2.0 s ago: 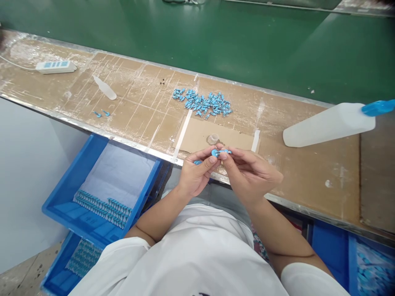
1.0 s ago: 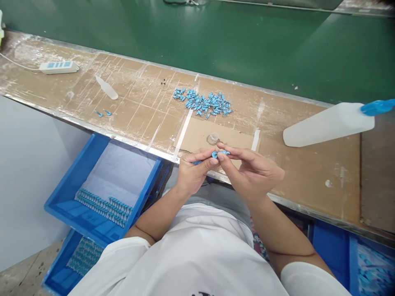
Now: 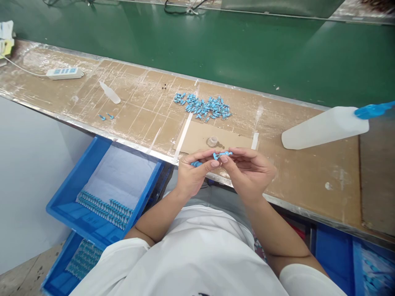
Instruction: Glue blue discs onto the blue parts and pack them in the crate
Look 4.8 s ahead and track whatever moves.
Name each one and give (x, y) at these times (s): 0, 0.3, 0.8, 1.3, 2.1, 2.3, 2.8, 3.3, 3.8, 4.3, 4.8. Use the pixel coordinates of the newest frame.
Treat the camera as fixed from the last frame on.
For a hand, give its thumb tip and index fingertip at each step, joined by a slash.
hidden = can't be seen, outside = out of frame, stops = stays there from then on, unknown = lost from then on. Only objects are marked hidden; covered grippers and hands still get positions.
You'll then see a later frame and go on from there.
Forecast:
small blue figurine part: (225, 154) (225, 154) (226, 169) (219, 175) (160, 118) (157, 117) stops
blue disc: (215, 156) (216, 157) (217, 175) (211, 180) (173, 139) (168, 132) (157, 120) stops
blue disc: hidden hidden hidden hidden hidden hidden hidden (150, 162) (172, 159) (177, 151) (179, 149)
handful of blue discs: (196, 164) (197, 164) (198, 169) (191, 173) (139, 165) (135, 167) (139, 163) (152, 168) (165, 178) (173, 169) (175, 165)
left hand: (219, 163)/(213, 151) (220, 164)/(214, 153) (219, 175)/(214, 167) (211, 182)/(206, 175) (133, 155)/(133, 157) (130, 155)/(129, 157) (132, 152)/(138, 143) (147, 152)/(157, 144) (169, 158)/(174, 154) (175, 151)/(175, 147) (176, 149)/(177, 145)
right hand: (221, 158)/(230, 150) (222, 158)/(229, 150) (223, 173)/(231, 159) (215, 181)/(224, 170) (159, 122)/(159, 120) (158, 119)/(158, 116) (150, 139)/(148, 130) (158, 163)/(155, 156) (185, 168)/(174, 164) (217, 132)/(216, 126) (222, 118)/(223, 119)

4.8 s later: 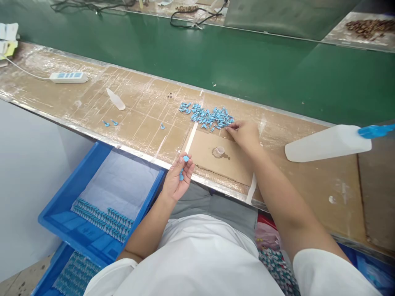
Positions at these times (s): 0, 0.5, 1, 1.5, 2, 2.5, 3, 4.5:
small blue figurine part: hidden (231, 132) (235, 134) (245, 132) (237, 143) (226, 148) (222, 150) (237, 153)
blue disc: (186, 159) (189, 157) (190, 158) (192, 157) (194, 161) (195, 163) (193, 164) (204, 164)
handful of blue discs: (181, 176) (185, 174) (186, 175) (187, 174) (189, 179) (189, 182) (187, 184) (197, 185)
left hand: (182, 159)/(184, 155) (186, 159)/(188, 154) (187, 159)/(188, 153) (188, 159)/(190, 154) (190, 162)/(193, 159) (192, 165)/(193, 159) (189, 166)/(190, 159) (203, 167)/(202, 162)
right hand: (227, 129)/(228, 129) (232, 136)/(234, 133) (235, 138)/(236, 138) (247, 129)/(247, 128) (236, 145)/(235, 141) (229, 151)/(227, 147) (224, 152)/(223, 150) (237, 155)/(239, 146)

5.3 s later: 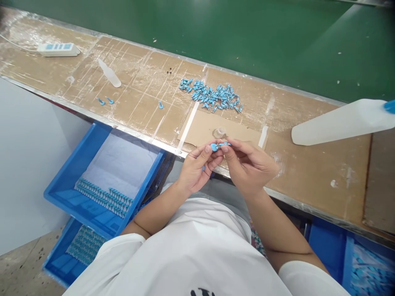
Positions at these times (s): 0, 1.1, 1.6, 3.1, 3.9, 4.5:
small blue figurine part: (223, 145) (218, 147) (217, 147) (223, 153) (224, 159) (209, 151)
blue disc: (214, 147) (212, 147) (210, 148) (214, 158) (216, 165) (198, 158)
handful of blue discs: (203, 169) hidden hidden (201, 161) (201, 165) (191, 172)
left hand: (210, 147)/(214, 143) (211, 147)/(214, 144) (211, 148)/(213, 144) (215, 156)/(210, 154) (216, 165)/(211, 161) (192, 146)/(198, 156)
right hand: (224, 151)/(229, 140) (219, 152)/(222, 143) (217, 153)/(220, 143) (220, 157)/(224, 148) (218, 163)/(220, 153) (205, 157)/(214, 135)

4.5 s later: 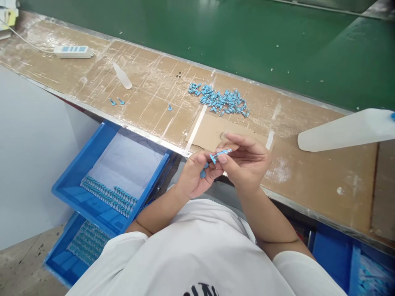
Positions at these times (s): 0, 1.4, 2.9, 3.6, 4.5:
small blue figurine part: (223, 152) (174, 109) stops
blue disc: (213, 159) (174, 111) stops
blue disc: hidden (150, 146) (199, 151) (204, 155) (209, 155)
handful of blue discs: (204, 172) (151, 152) hidden hidden hidden
left hand: (206, 148)/(211, 157) (142, 137)/(149, 132) (195, 148)/(203, 149) (201, 155)/(208, 153) (205, 152)/(213, 152)
right hand: (219, 158)/(229, 137) (161, 141)/(158, 133) (202, 155)/(206, 147) (205, 157)/(210, 150) (213, 157)/(216, 151)

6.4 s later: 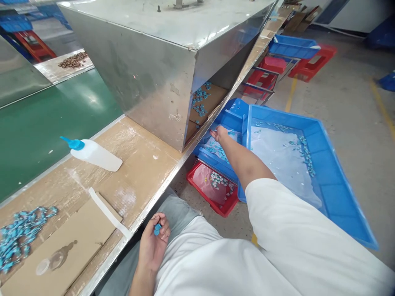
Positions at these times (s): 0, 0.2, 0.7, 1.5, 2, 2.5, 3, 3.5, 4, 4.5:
blue disc: (158, 228) (160, 225) (151, 219) (103, 258) (67, 291) outside outside outside outside outside
small blue figurine part: hidden hidden hidden hidden hidden hidden hidden hidden (44, 227) (63, 208)
handful of blue discs: (157, 232) (158, 229) (148, 226) (102, 273) outside hidden hidden hidden outside hidden
left hand: (161, 218)/(162, 218) (159, 214)/(163, 209) (139, 208)/(152, 195) (97, 254)/(105, 243) (59, 291)/(69, 275) outside outside outside outside outside
right hand: (219, 122)/(217, 124) (225, 122)/(223, 120) (174, 207)/(168, 202) (117, 251)/(95, 266) (82, 272)/outside outside outside outside (42, 222)/(54, 210) (61, 209)/(66, 203)

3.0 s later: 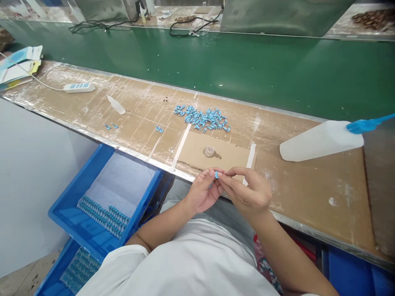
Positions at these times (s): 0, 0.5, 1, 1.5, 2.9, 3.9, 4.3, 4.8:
blue disc: (217, 174) (207, 166) (194, 161) (190, 163) (188, 162) (186, 162) (186, 161) (192, 159)
small blue figurine part: hidden hidden (228, 129) (232, 127) (225, 153) (211, 149) (211, 149) (221, 142)
left hand: (215, 172)/(220, 172) (204, 165)/(209, 164) (191, 159)/(193, 160) (189, 162)/(188, 162) (185, 163)/(186, 160) (184, 164)/(184, 159) (184, 165)/(184, 159) (190, 161)/(190, 156)
right hand: (226, 178)/(221, 177) (213, 173)/(209, 172) (238, 127)/(240, 126) (233, 128)/(234, 127) (228, 155)/(225, 154) (214, 151)/(211, 148) (212, 152)/(210, 149) (221, 144)/(224, 138)

